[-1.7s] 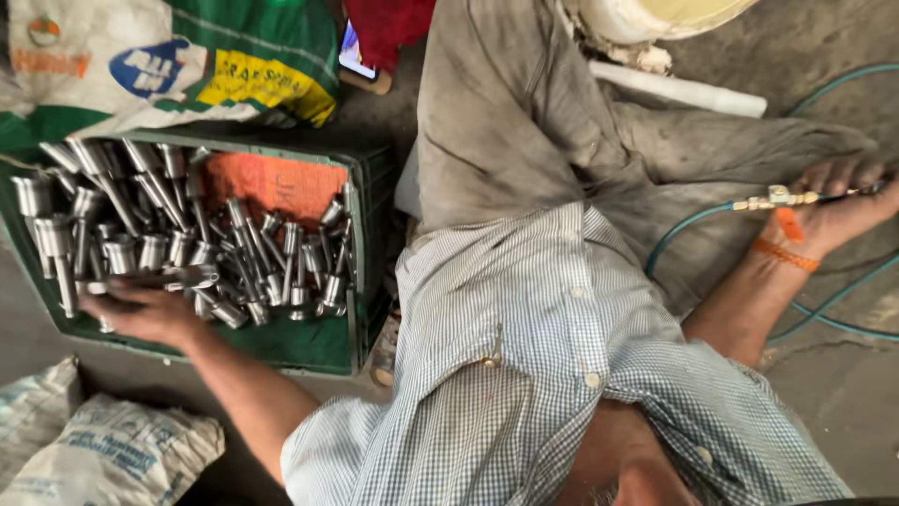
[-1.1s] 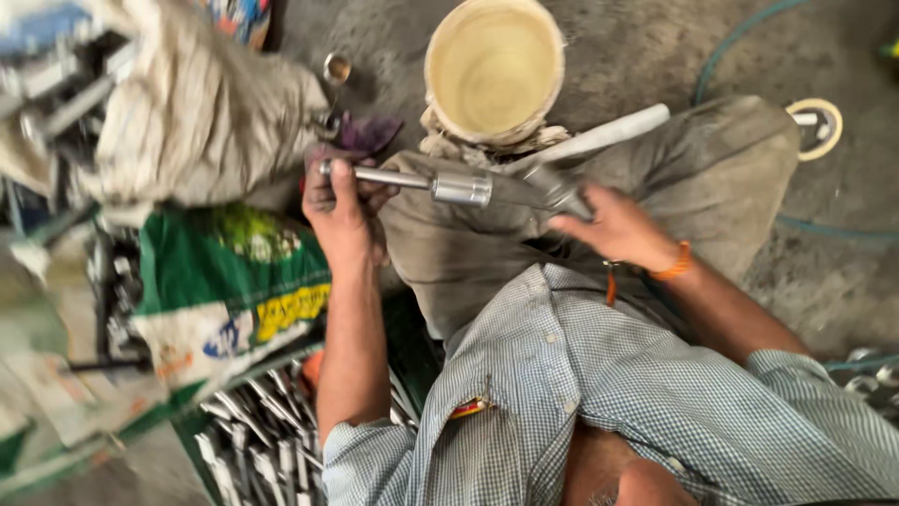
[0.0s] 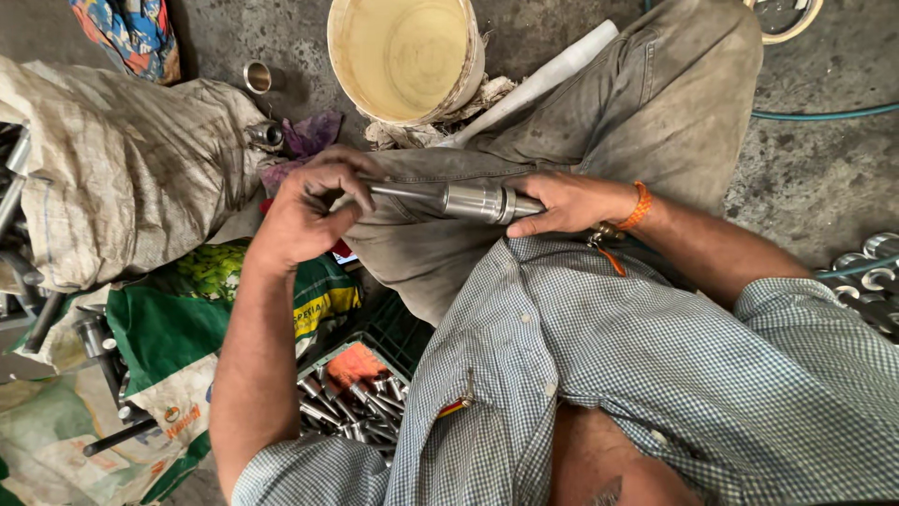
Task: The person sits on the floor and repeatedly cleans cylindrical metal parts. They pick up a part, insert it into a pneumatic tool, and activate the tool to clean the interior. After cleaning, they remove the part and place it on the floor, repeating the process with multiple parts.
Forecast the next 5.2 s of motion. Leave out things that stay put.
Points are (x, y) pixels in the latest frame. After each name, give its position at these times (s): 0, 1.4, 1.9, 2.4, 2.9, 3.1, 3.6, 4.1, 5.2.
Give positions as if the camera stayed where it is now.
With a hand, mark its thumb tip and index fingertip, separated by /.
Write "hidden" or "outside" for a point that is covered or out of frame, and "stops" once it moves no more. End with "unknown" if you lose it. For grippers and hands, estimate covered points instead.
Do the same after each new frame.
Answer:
pneumatic tool with orange valve lever and blue hose: (523, 205) (677, 83) (566, 146) (525, 121) (515, 114) (511, 112) (510, 88) (514, 50) (469, 24)
steel cylindrical part with long stem: (438, 197) outside (510, 66) (469, 64) (458, 64) (454, 62) (444, 50) (443, 34) (408, 26)
left hand: (364, 211)/(369, 199) (615, 146)/(619, 121) (547, 110)/(584, 121) (510, 85)/(546, 87) (501, 79)/(535, 86) (499, 77)/(532, 83) (482, 62)/(531, 49) (472, 58)/(521, 23) (462, 66)/(476, 23)
right hand: (511, 238)/(492, 203) (662, 82)/(651, 99) (594, 145)/(582, 146) (543, 181)/(542, 119) (533, 178)/(529, 112) (528, 176)/(525, 110) (531, 128)/(530, 76) (569, 45)/(542, 38) outside/(504, 10)

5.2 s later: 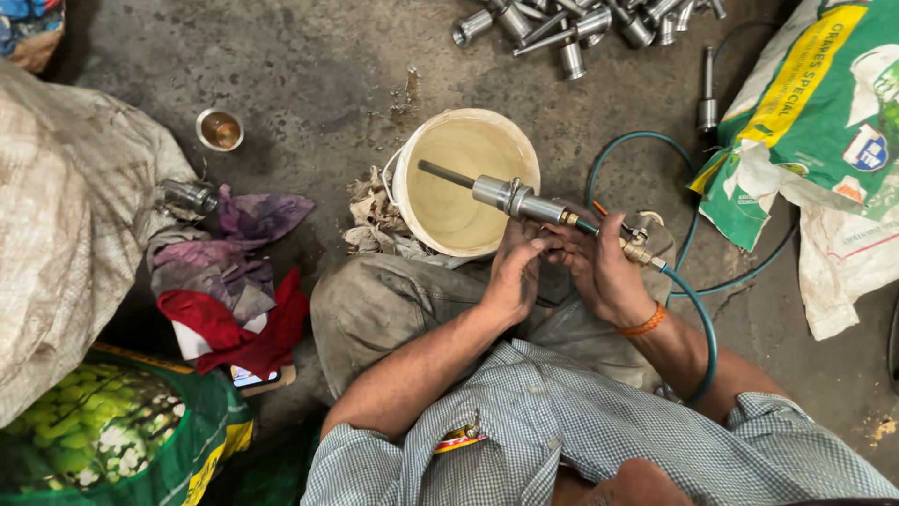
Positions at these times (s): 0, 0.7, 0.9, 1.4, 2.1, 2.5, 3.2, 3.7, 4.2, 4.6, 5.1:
pneumatic tool with orange valve lever and blue hose: (539, 209) (527, 202) (525, 201) (524, 200) (563, 226) (544, 278) (619, 384) (577, 296) (582, 298) (576, 304) (568, 298)
steel cylindrical part with long stem: (472, 184) (464, 181) (462, 181) (460, 179) (492, 184) (504, 205) (588, 322) (576, 231) (564, 235) (568, 245) (555, 244)
left hand: (538, 243)/(541, 209) (532, 238)/(537, 204) (532, 239)/(536, 205) (530, 236)/(534, 203) (501, 217)/(550, 214) (501, 219)/(532, 225) (656, 409)/(658, 364) (580, 287)/(550, 237) (583, 297)/(538, 221) (594, 291)/(548, 204) (592, 238)/(578, 212)
right hand: (620, 213)/(557, 205) (603, 204)/(548, 201) (601, 203)/(547, 200) (595, 199)/(543, 199) (646, 260)/(576, 225) (567, 342)/(600, 302) (604, 396)/(560, 394) (558, 317)/(562, 272) (566, 318)/(573, 283) (560, 324)/(569, 288) (554, 319)/(558, 285)

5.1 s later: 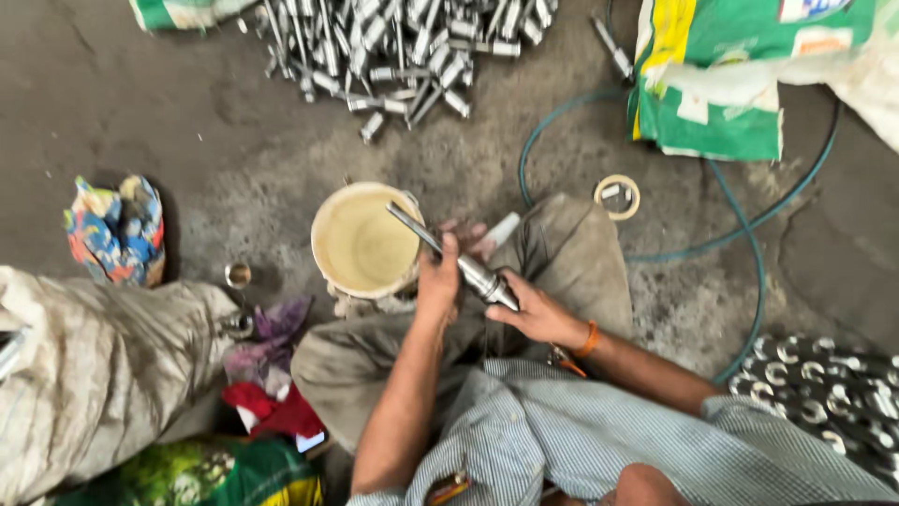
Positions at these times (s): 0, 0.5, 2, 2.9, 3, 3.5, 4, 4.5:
pneumatic tool with orange valve lever and blue hose: (501, 294) (511, 200) (530, 296) (564, 259) (571, 255) (578, 220) (592, 247) (594, 243)
steel cylindrical part with long stem: (448, 253) (492, 140) hidden hidden hidden hidden hidden hidden
left hand: (450, 236)/(455, 220) (401, 279)/(403, 259) (490, 294)/(488, 297) unknown
right hand: (488, 317)/(493, 285) (498, 201)/(506, 199) (547, 297)/(494, 266) (579, 257)/(536, 249) (582, 255)/(552, 262) (587, 201)/(568, 225) (571, 220)/(586, 238) (578, 219)/(589, 241)

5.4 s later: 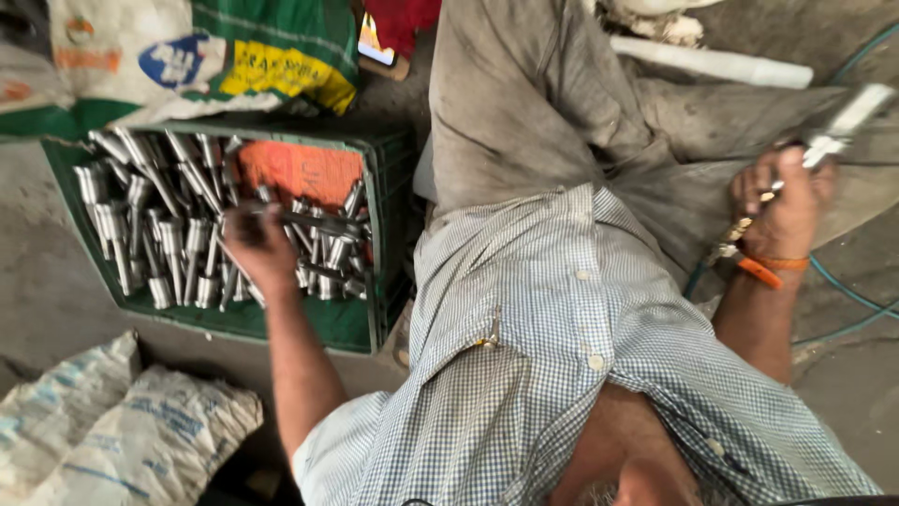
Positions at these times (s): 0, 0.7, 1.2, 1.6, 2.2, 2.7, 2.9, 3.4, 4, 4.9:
pneumatic tool with orange valve lever and blue hose: (815, 156) (647, 163) (637, 191) (641, 190) (661, 184) (705, 167) (725, 162) (872, 158) (855, 181) (724, 118)
steel cylindrical part with long stem: (298, 219) (580, 70) (617, 116) (624, 115) (626, 89) (751, 44) (788, 38) outside outside (736, 5)
left hand: (273, 206)/(265, 205) outside (604, 27)/outside (603, 54)/(621, 33) (671, 4)/outside outside (891, 57)/(879, 15) (748, 273)/(801, 237) (783, 193)/(767, 166) (768, 61)/(781, 91)
right hand: (795, 152)/(790, 159) (624, 178)/(656, 142) (614, 215)/(607, 192) (614, 211)/(615, 180) (631, 196)/(638, 161) (670, 175)/(672, 162) (694, 155)/(740, 134) (833, 159)/(824, 151) (820, 176)/(803, 193) (684, 178)/(740, 132)

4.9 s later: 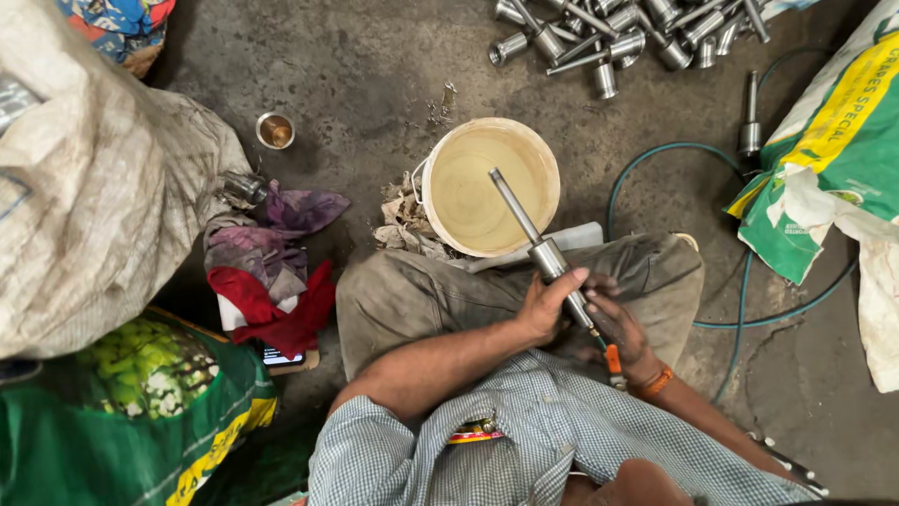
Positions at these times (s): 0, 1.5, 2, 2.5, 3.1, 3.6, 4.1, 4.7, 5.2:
pneumatic tool with orange valve lever and blue hose: (576, 305) (584, 284) (600, 264) (600, 251) (571, 224) (552, 214) (546, 213) (544, 212) (566, 247)
steel cylindrical part with long stem: (535, 238) (526, 230) (533, 222) (532, 214) (506, 195) (494, 188) (489, 187) (488, 186) (503, 202)
left hand: (580, 274)/(598, 281) (567, 257)/(590, 263) (572, 257)/(588, 259) (578, 258)/(589, 249) (563, 245)/(571, 226) (550, 238)/(560, 217) (545, 236)/(553, 216) (543, 235)/(551, 220) (523, 227)/(558, 230)
right hand: (578, 348)/(590, 305) (610, 324)/(596, 277) (663, 287)/(607, 263) (676, 267)/(601, 258) (649, 241)/(590, 225) (616, 227)/(571, 213) (603, 223)/(564, 211) (598, 223)/(562, 211) (633, 278)/(586, 250)

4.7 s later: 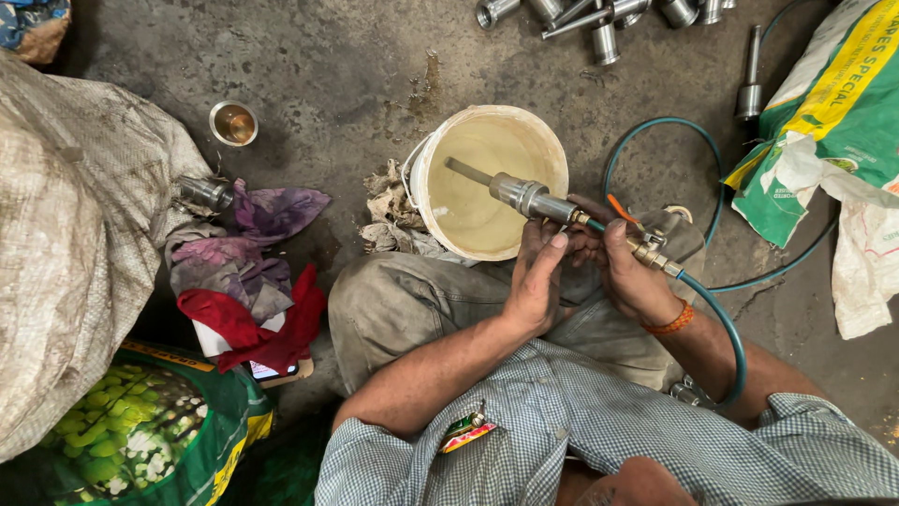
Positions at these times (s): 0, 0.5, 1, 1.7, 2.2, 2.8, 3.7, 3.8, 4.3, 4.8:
pneumatic tool with orange valve lever and blue hose: (555, 209) (577, 244) (562, 274) (587, 341) (584, 297) (572, 305) (591, 241) (590, 243) (585, 242) (616, 244)
steel cylindrical part with long stem: (492, 181) (508, 198) (520, 203) (564, 282) (565, 237) (566, 247) (613, 128) (628, 74) hidden hidden
left hand: (558, 239)/(562, 217) (531, 224)/(567, 223) (532, 221)/(558, 236) (628, 336)/(612, 312) (596, 310)/(575, 247) (603, 290)/(590, 226) (632, 146)/(609, 143) (655, 86)/(630, 81) outside (322, 505)/(297, 492)
right hand: (617, 223)/(572, 203) (652, 278)/(598, 244) (612, 332)/(637, 320) (557, 355)/(543, 349) (567, 320)/(568, 286) (558, 322)/(564, 293) (572, 263)/(574, 258) (573, 260)/(573, 255) (570, 260)/(572, 253) (596, 255)/(606, 266)

